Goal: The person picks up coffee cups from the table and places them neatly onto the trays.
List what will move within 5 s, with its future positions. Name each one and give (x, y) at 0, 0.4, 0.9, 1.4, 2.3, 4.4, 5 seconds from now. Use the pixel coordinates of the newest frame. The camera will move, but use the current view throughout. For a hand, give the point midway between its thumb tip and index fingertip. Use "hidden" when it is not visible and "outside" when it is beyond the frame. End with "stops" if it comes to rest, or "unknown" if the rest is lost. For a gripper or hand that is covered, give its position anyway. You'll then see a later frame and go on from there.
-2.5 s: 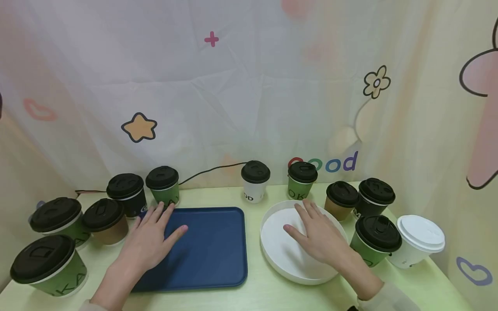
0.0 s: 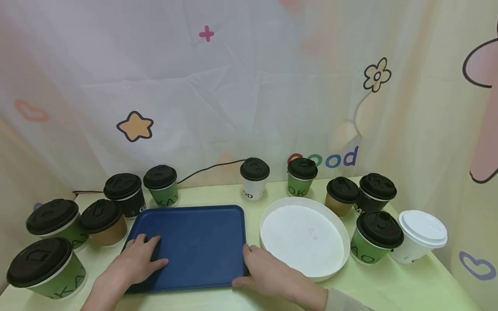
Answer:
blue rectangular tray: (185, 246) (186, 250) (185, 255) stops
left hand: (172, 244) (172, 246) (171, 254) (169, 253) (149, 250) unknown
right hand: (241, 257) (242, 268) (244, 274) stops

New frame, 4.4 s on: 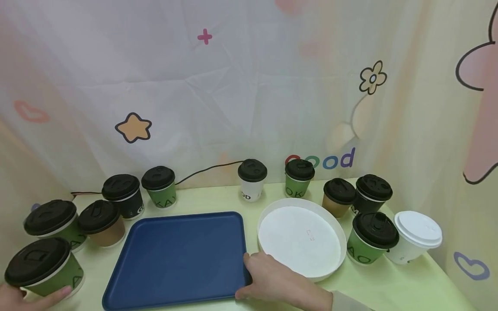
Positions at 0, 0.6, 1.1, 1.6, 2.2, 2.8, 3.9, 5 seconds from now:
green cup with black lid: hidden hidden (66, 260) (106, 248) (165, 236) (195, 231) (214, 219) (216, 212)

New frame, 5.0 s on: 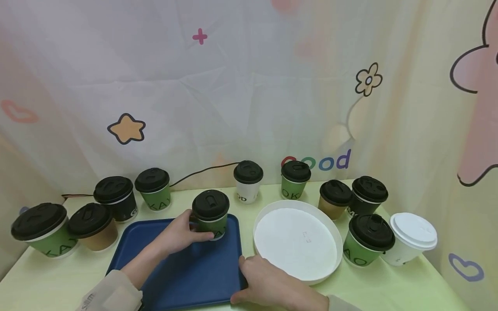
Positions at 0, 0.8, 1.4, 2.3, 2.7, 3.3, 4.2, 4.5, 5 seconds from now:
brown cup with black lid: (93, 227) (93, 227) (93, 227) (93, 227) (93, 227) (95, 225) (96, 227) (113, 226) (142, 227)
left hand: (214, 218) (180, 229) (148, 232) (100, 239) (94, 232) (105, 226) (115, 228) (120, 224) (148, 223)

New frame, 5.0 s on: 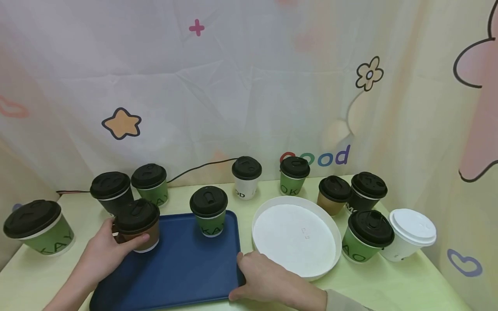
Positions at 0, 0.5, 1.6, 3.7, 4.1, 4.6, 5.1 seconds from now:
brown cup with black lid: (138, 225) (156, 224) (175, 218) stops
green cup with black lid: (39, 228) (39, 228) (39, 228) (39, 228) (39, 227) (41, 226) (53, 225)
left hand: (145, 221) (163, 220) (180, 215) (73, 242) (59, 222) (66, 214) (76, 213)

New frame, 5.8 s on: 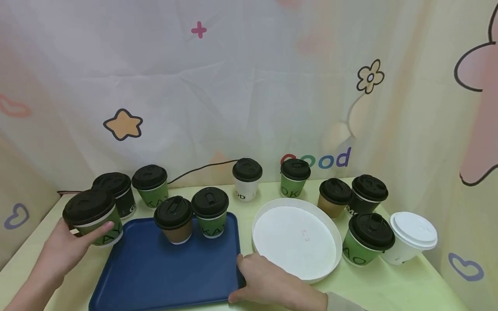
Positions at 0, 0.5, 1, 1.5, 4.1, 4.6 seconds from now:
green cup with black lid: (93, 217) (120, 221) (130, 223) stops
black cup with black lid: (116, 193) (116, 193) (116, 193) (116, 193) (113, 192) (102, 198)
left hand: (113, 208) (135, 213) (146, 214) (148, 215) (121, 190) (123, 194)

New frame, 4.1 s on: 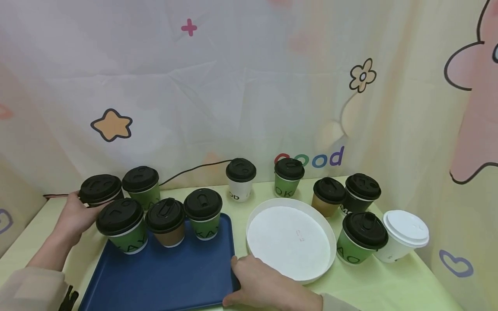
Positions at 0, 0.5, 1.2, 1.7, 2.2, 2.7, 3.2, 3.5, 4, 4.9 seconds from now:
black cup with black lid: (102, 195) (89, 202) (67, 220) (53, 240) (60, 252) (81, 262) (106, 265) (115, 263) (116, 265) (117, 266)
left hand: (111, 193) (113, 197) (87, 214) (72, 232) (67, 246) (85, 257) (110, 259) (118, 258) (119, 260) (111, 217)

